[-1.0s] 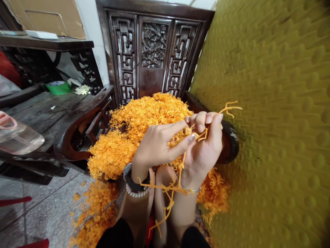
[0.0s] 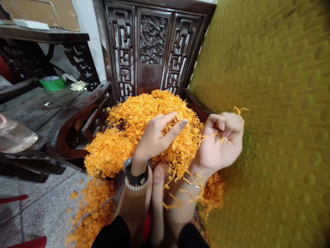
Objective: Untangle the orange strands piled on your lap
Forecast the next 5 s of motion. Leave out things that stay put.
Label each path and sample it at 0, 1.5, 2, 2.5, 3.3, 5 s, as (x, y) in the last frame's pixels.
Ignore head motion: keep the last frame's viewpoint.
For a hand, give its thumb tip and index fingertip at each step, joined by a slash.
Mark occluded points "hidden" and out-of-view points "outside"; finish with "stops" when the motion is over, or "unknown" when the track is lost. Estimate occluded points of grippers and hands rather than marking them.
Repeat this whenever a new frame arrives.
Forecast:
orange plastic flower strand: (193, 148) (209, 173) (189, 139) (196, 163) (200, 134) (211, 102)
left hand: (188, 122)/(178, 130) (204, 153)/(194, 156) (170, 116)/(174, 117) (137, 99)/(139, 109) (137, 104)/(141, 120) (185, 119)/(189, 117)
right hand: (247, 98)/(222, 121) (250, 120)/(248, 135) (259, 128)/(247, 141) outside (267, 134)/(254, 151) unknown

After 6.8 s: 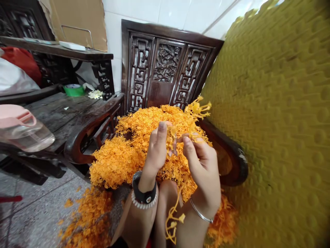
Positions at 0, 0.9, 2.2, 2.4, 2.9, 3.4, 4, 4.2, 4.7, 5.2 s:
orange plastic flower strand: (188, 132) (189, 130) (192, 135) (189, 135) (190, 130) (194, 149) (204, 153) (202, 151) (233, 175) (202, 168)
right hand: (185, 141)/(182, 151) (181, 138)/(186, 146) (190, 139)/(192, 152) (188, 139)/(190, 151) (185, 138)/(188, 150) (206, 139)/(208, 160) (211, 153)/(207, 160) (200, 153)/(203, 168) (222, 161)/(216, 165) (207, 177)/(213, 183)

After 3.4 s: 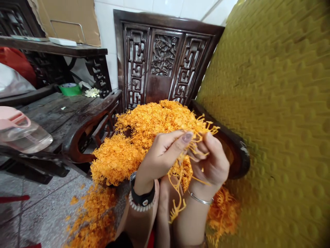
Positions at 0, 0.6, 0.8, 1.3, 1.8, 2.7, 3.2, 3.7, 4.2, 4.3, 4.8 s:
orange plastic flower strand: (192, 143) (203, 148) (201, 146) (233, 170) (200, 164) (189, 168) (191, 151) (202, 156) (193, 157) (194, 160) (206, 175)
left hand: (193, 135)/(187, 153) (185, 127)/(197, 142) (185, 130)/(191, 148) (190, 146)/(188, 181) (191, 133)/(197, 155) (176, 134)/(176, 158) (187, 127)/(183, 146) (160, 127)/(159, 142) (195, 130)/(204, 125) (198, 133)/(202, 129) (132, 115)/(145, 123)
right hand: (204, 133)/(207, 155) (210, 148)/(206, 155) (198, 147)/(202, 163) (221, 155)/(215, 159) (205, 172)/(213, 178) (219, 155)/(216, 171) (213, 136)/(210, 154) (222, 143)/(215, 159) (210, 128)/(207, 146) (208, 127)/(206, 145) (251, 139)/(238, 153)

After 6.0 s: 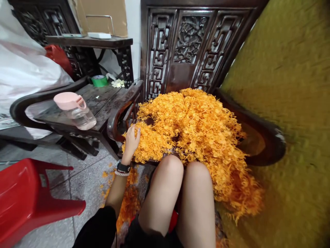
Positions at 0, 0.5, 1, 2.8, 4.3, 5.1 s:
orange plastic flower strand: hidden hidden hidden (234, 155) (273, 130) (291, 130)
left hand: (139, 130)/(139, 127) (140, 134)/(141, 129) (141, 135)/(142, 133) (186, 136)/(197, 136) (220, 128)/(215, 121) (216, 133)/(218, 131)

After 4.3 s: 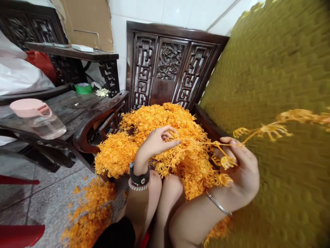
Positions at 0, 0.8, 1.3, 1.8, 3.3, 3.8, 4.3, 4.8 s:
orange plastic flower strand: (219, 146) (234, 147) (250, 157) (255, 170) hidden (251, 179) (193, 154) (185, 141)
left hand: (180, 142)/(178, 135) (182, 146)/(183, 144) (173, 124)/(169, 116) (194, 128)/(190, 125) (159, 222)/(154, 213) (149, 232)/(154, 224) unknown
right hand: (230, 143)/(223, 140) (239, 143)/(235, 134) (250, 153)/(244, 149) (299, 176)/(287, 172) unknown

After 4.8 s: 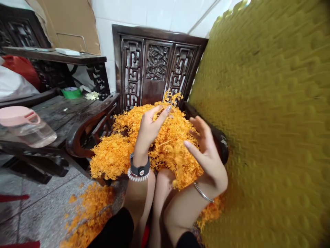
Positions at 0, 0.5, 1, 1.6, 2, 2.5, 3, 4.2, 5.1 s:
orange plastic flower strand: (174, 134) (174, 150) (176, 157) (177, 158) (170, 155) (169, 145) (167, 151) (175, 174) (176, 157)
left hand: (170, 110)/(173, 115) (176, 129)/(175, 128) (188, 136)/(177, 154) (187, 133)/(188, 148) (177, 132)/(182, 142) (166, 123)/(181, 115) (161, 121)/(167, 115) (130, 114)/(132, 120) (184, 135)/(179, 144)
right hand: (187, 140)/(196, 119) (186, 127)/(183, 123) (210, 127)/(202, 138) (194, 129)/(190, 123) (186, 127)/(181, 122) (175, 128)/(168, 125) (175, 130)/(175, 139) (180, 169)/(201, 188) (193, 133)/(199, 152)

